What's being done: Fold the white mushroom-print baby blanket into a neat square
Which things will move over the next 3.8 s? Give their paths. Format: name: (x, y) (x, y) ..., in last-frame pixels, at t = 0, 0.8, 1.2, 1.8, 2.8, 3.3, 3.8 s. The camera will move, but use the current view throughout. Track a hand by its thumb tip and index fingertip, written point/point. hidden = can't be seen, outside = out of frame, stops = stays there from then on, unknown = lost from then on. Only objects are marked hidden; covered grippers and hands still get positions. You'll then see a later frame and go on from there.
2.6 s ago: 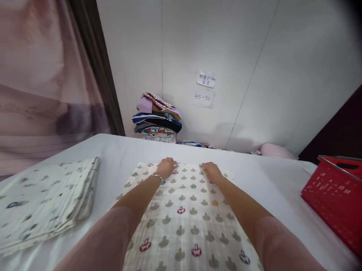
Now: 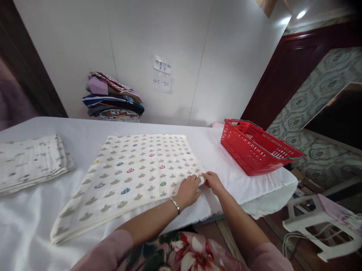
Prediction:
left hand: (198, 192)/(199, 183) (195, 175)/(194, 181) (195, 177)/(194, 182) (194, 178)/(195, 180) (199, 179)/(200, 182) (194, 170)/(197, 170) (197, 183)/(200, 181)

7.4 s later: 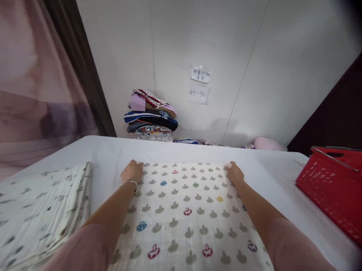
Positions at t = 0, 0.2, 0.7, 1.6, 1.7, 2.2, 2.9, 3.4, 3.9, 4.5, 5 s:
white mushroom-print baby blanket: (188, 224) (188, 225) (187, 221) (188, 220) (187, 219) (183, 224) (185, 238) (186, 252) (189, 246) stops
left hand: (142, 162)/(137, 163) (154, 164)/(149, 159) (168, 172)/(164, 164) (156, 171)/(150, 163) (155, 172)/(149, 164) (139, 207)/(143, 197) outside/(120, 260) outside outside outside outside

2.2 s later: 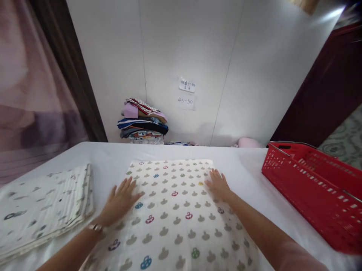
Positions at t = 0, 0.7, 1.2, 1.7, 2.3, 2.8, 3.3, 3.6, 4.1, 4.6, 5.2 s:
white mushroom-print baby blanket: (172, 208) (172, 213) (172, 217) (174, 214) stops
left hand: (135, 197)/(139, 191) (114, 256)/(123, 233) outside outside outside/(172, 260) outside/(199, 267) outside/(209, 270) outside/(211, 270) outside outside outside
right hand: (207, 182)/(210, 173) (241, 208)/(238, 198) (267, 269)/(252, 251) (255, 263)/(239, 250) (251, 257)/(238, 249) (235, 266)/(226, 262) (236, 268)/(230, 266) (237, 268)/(231, 270) outside (238, 270)/(230, 268) outside

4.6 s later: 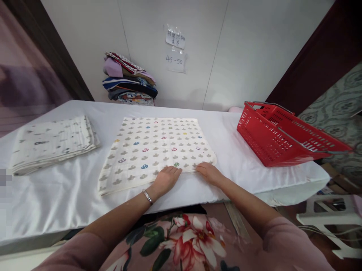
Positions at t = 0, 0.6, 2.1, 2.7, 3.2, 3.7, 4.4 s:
left hand: (178, 175)/(180, 174) (178, 175)/(181, 175) (179, 175)/(182, 175) (189, 172)/(190, 167) (187, 173)/(189, 173) (188, 174)/(192, 172) (189, 173)/(192, 173)
right hand: (199, 172)/(195, 172) (198, 172)/(196, 174) (198, 172)/(196, 173) (199, 172)/(197, 174) (200, 173)/(197, 174) (199, 173)/(198, 174) (214, 159)/(213, 157)

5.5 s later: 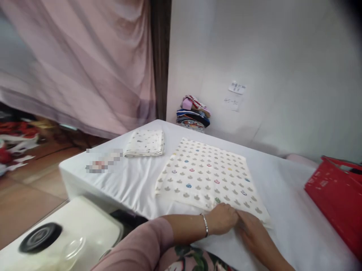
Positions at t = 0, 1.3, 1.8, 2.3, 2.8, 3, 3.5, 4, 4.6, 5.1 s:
left hand: (235, 221)/(235, 219) (156, 194)/(159, 189) (147, 191)/(151, 190) (165, 181)/(165, 178) (176, 174)/(178, 167) (186, 164)/(187, 158) (198, 143)/(199, 143) (199, 142)/(198, 143) (189, 145)/(187, 140) (189, 145)/(185, 140)
right hand: (245, 226)/(238, 211) (237, 224)/(230, 215) (232, 225)/(224, 220) unknown

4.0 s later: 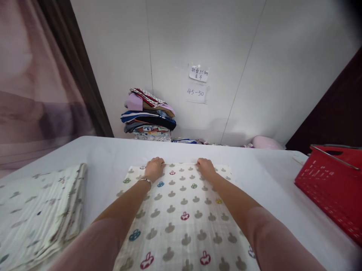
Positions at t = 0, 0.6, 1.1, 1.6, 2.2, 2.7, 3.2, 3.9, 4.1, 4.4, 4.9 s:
white mushroom-print baby blanket: (183, 227) (183, 228) (183, 226) (183, 224) (180, 223) (178, 227) (177, 231) (182, 264) (183, 262) (180, 245) (182, 245)
left hand: (164, 164)/(164, 166) (147, 177)/(143, 167) (146, 177)/(139, 168) (174, 175)/(169, 166) (160, 180)/(157, 168) (145, 200)/(148, 189) unknown
right hand: (198, 164)/(198, 166) (211, 174)/(212, 165) (216, 173)/(219, 166) (182, 174)/(184, 165) (210, 171)/(214, 162) (222, 199)/(223, 183) (252, 244)/(246, 216) outside outside outside outside

